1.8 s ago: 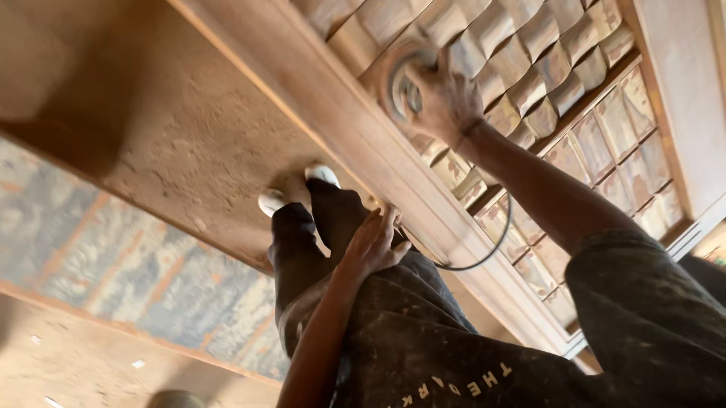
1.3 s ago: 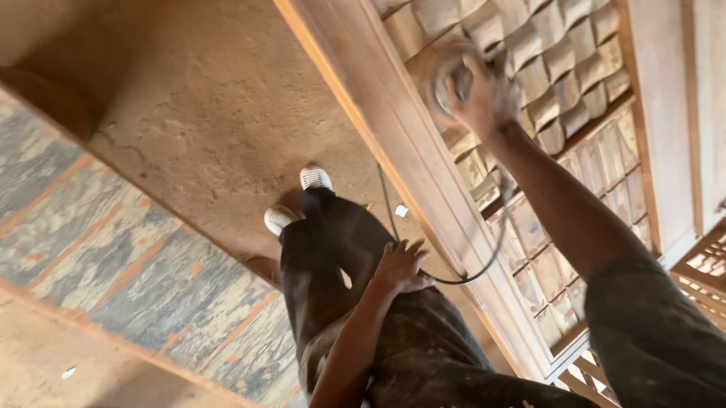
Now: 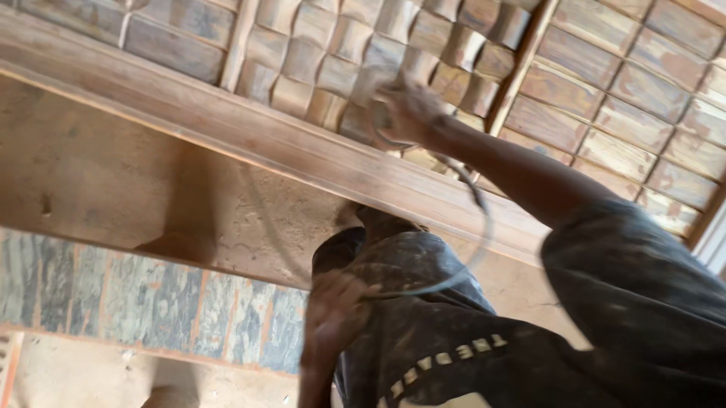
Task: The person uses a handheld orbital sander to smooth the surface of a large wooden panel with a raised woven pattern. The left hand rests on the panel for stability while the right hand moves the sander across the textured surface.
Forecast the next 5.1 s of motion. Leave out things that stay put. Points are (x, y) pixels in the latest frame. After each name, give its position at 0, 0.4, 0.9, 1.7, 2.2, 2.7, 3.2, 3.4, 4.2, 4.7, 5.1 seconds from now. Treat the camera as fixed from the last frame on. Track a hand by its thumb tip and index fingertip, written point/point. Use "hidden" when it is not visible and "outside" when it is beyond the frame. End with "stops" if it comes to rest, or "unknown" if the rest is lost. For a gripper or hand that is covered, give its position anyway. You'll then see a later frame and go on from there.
orbital sander: (383, 116) (403, 121) (424, 177) (436, 132) (396, 100) (401, 95) (378, 79) (383, 81) (394, 78) (430, 112) (397, 125)
grey sander cord: (420, 290) (422, 289) (341, 301) (437, 275) (450, 233) (430, 258) (420, 247) (428, 254) (436, 249) (400, 265) (321, 283)
left hand: (372, 290)/(365, 300) (407, 275)/(389, 277) (268, 249)/(249, 259) (384, 276)/(367, 284) (401, 245)/(393, 255) (390, 250)/(383, 260) (384, 230)/(374, 251) (398, 230)/(388, 256) (418, 223)/(403, 238) (384, 238)/(368, 249) (320, 237)/(288, 240)
right hand: (381, 126)/(370, 97) (391, 141)/(392, 109) (425, 181)/(430, 158) (458, 152)/(411, 148) (436, 128)/(398, 124) (408, 128)/(391, 113) (390, 105)/(377, 95) (379, 98)/(367, 82) (394, 94)/(392, 67) (425, 126)/(434, 100) (388, 136)/(405, 117)

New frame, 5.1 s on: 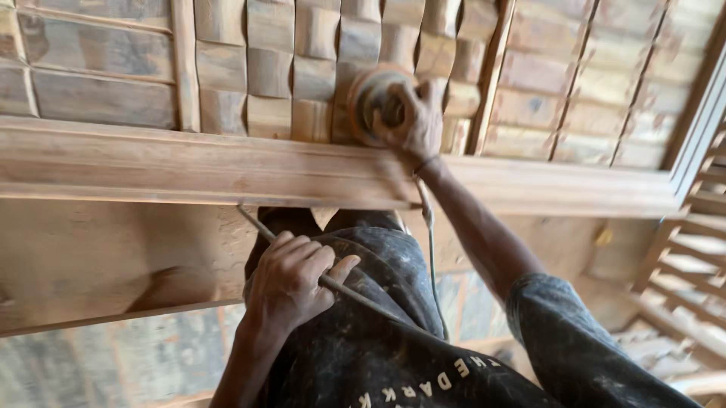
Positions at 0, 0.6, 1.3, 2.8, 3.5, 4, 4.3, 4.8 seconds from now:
orbital sander: (382, 105) (358, 118) (343, 122) (332, 131) (379, 131) (408, 140) (391, 137) (391, 135)
grey sander cord: (374, 306) (294, 369) (234, 375) (244, 377) (222, 297) (269, 283) (276, 284) (277, 270)
left hand: (355, 258)/(323, 273) (267, 292)/(229, 299) (228, 281)/(189, 284) (143, 222)/(122, 237) (82, 158)/(63, 166) (167, 214)/(125, 151) (170, 219)/(131, 153) (169, 209)/(129, 143)
right hand: (376, 120)/(389, 95) (349, 129)/(374, 112) (335, 124)/(363, 104) (319, 153)/(346, 111) (365, 129)/(394, 112) (402, 137)/(424, 127) (394, 137)/(416, 123) (390, 128)/(411, 116)

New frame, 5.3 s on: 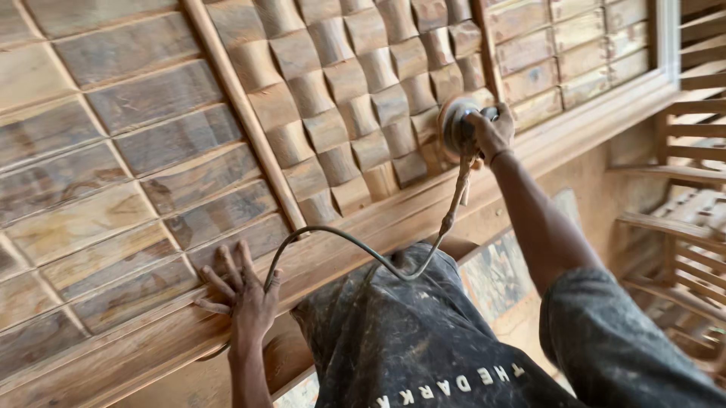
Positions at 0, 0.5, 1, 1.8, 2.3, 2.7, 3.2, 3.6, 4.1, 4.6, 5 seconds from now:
orbital sander: (465, 127) (413, 121) (405, 119) (417, 128) (452, 101) (435, 75) (430, 83) (414, 119) (413, 116) (421, 122) (428, 80)
grey sander cord: (369, 252) (194, 191) (159, 174) (369, 292) (395, 269) (377, 259) (393, 267) (374, 285) (368, 296) (385, 297) (395, 280)
left hand: (282, 273)/(242, 245) (250, 278)/(223, 250) (236, 289)/(213, 260) (281, 295)/(256, 259) (304, 302)/(275, 257) (303, 302)/(272, 257) (298, 308)/(271, 259) (295, 293)/(269, 258) (289, 292)/(270, 261) (299, 291)/(278, 258) (298, 293)/(279, 262)
right hand: (467, 114)/(484, 106) (421, 116)/(432, 121) (413, 116)/(425, 128) (415, 132)/(428, 105) (441, 112)/(453, 93) (419, 92)/(431, 72) (416, 98)/(430, 76) (409, 119)/(423, 106) (421, 102)/(432, 92) (424, 116)/(438, 108) (420, 66)/(435, 57)

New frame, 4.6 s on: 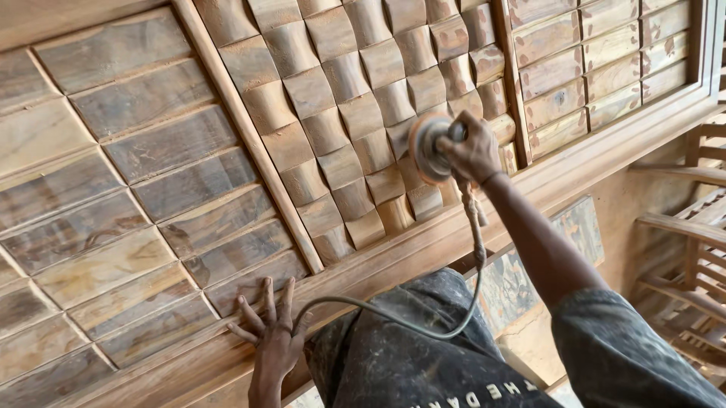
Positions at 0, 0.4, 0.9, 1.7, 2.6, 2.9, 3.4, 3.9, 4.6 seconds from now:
orbital sander: (437, 145) (444, 98) (460, 97) (445, 55) (452, 75) (434, 60) (445, 58) (438, 88) (410, 87)
grey sander cord: (397, 321) (407, 304) (426, 297) (424, 248) (469, 267) (424, 259) (432, 236) (428, 250) (365, 255)
left hand: (312, 314)/(291, 281) (311, 316)/(292, 285) (320, 316)/(298, 283) (326, 310)/(298, 272) (366, 306)/(353, 298) (308, 292)/(278, 283) (323, 269)/(257, 258) (319, 267)/(256, 255) (305, 266)/(248, 254)
right hand: (440, 139)/(454, 130) (436, 85)/(452, 75) (451, 90)/(468, 74) (446, 63)/(457, 42) (445, 83)/(456, 57) (426, 63)/(442, 42) (434, 64)/(448, 48) (431, 81)/(446, 67) (411, 75)/(425, 62)

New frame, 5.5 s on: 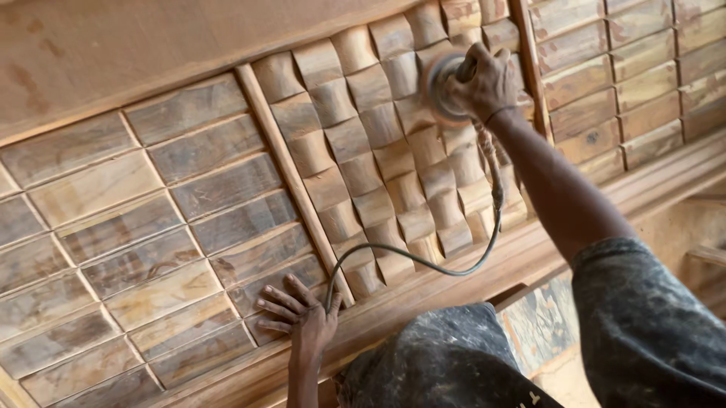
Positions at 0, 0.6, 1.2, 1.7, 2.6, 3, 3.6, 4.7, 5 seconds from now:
orbital sander: (454, 86) (473, 63) (482, 19) (459, 36) (452, 55) (450, 34) (432, 47) (458, 35) (455, 32)
grey sander cord: (414, 258) (441, 246) (438, 221) (505, 230) (457, 245) (444, 217) (411, 226) (436, 204) (428, 211)
left hand: (341, 294)/(287, 278) (349, 297)/(295, 281) (352, 292)/(300, 274) (463, 286)/(444, 296) (344, 286)/(315, 270) (339, 269)/(278, 255) (334, 270)/(277, 258) (343, 261)/(288, 249) (339, 265)/(284, 254)
right hand: (451, 88)/(467, 71) (460, 48)/(479, 39) (469, 43)/(478, 9) (457, 60)/(453, 28) (454, 61)/(463, 45) (439, 38)/(439, 21) (440, 23)/(450, 16) (455, 28)/(466, 15) (451, 27)/(462, 14)

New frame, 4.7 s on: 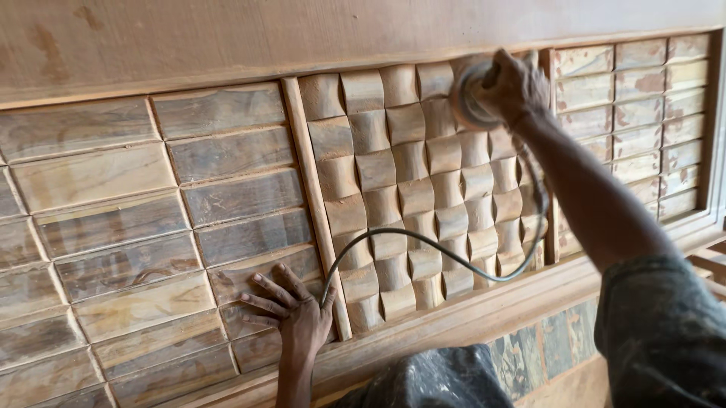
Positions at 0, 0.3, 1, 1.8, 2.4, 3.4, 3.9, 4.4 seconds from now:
orbital sander: (481, 92) (479, 88) (488, 94) (468, 101) (506, 91) (473, 91) (514, 48) (512, 55)
grey sander cord: (437, 246) (426, 250) (413, 242) (415, 280) (434, 248) (425, 242) (447, 226) (462, 225)
left hand: (334, 289)/(278, 269) (329, 292)/(272, 273) (311, 232)/(247, 227) (309, 240)/(250, 232) (316, 237)/(256, 227) (306, 232)/(249, 225) (362, 246)/(332, 220) (392, 247)/(358, 228)
right hand: (479, 85)/(492, 76) (476, 83)/(489, 74) (489, 78)/(504, 69) (478, 90)/(487, 82) (501, 73)/(514, 67) (472, 78)/(483, 68) (517, 56)/(528, 25) (510, 74)/(521, 42)

